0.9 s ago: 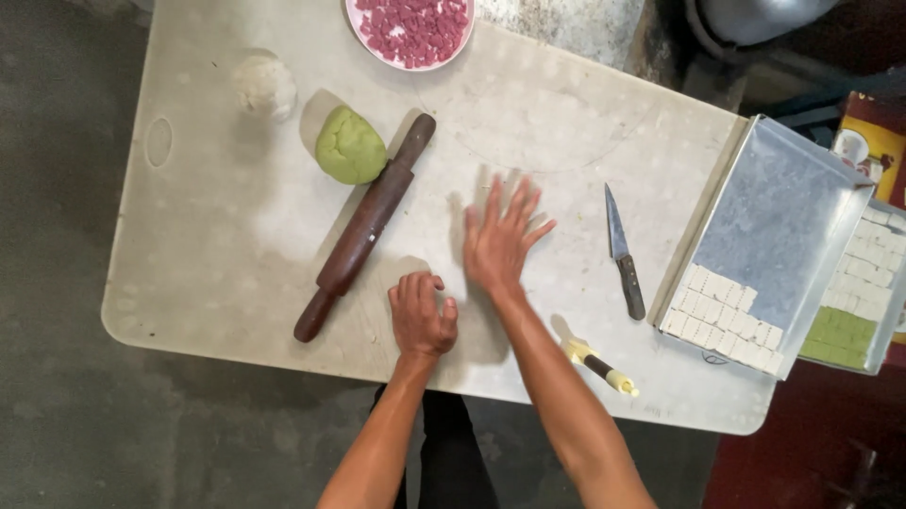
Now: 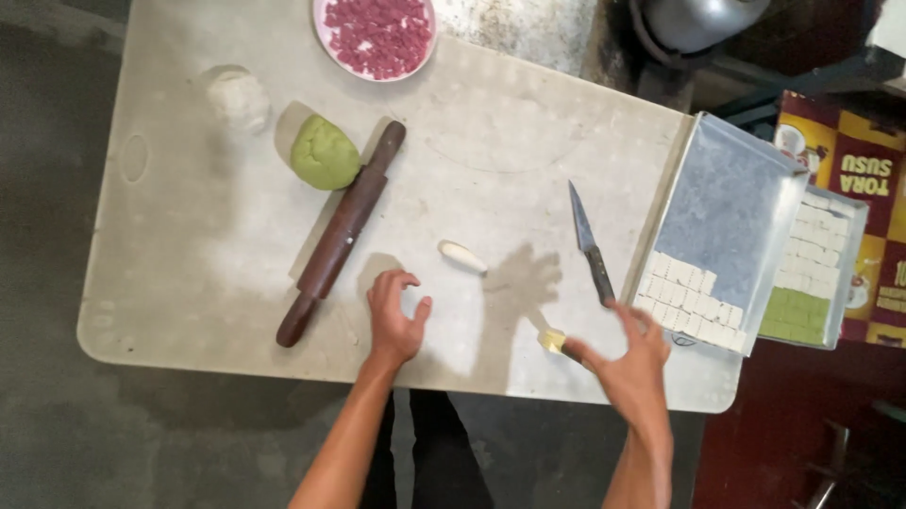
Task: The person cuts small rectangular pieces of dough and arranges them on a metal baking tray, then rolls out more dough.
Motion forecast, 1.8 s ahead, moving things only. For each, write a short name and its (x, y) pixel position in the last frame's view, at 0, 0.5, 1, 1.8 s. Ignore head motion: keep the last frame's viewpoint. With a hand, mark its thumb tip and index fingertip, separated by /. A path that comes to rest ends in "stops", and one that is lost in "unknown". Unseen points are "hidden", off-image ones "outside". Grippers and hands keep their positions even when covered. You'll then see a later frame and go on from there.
dark wooden rolling pin: (343, 233) (345, 221) (356, 233) (460, 250)
yellow pastry cutter with black grip: (569, 351) (627, 349) (635, 347) (635, 347)
left hand: (432, 304)/(417, 285) (347, 295)/(301, 252) (330, 290)/(297, 256) (422, 267)/(440, 218)
right hand: (576, 329)/(609, 295) (627, 355)/(642, 337) (685, 343)/(712, 324) (531, 240)/(527, 262)

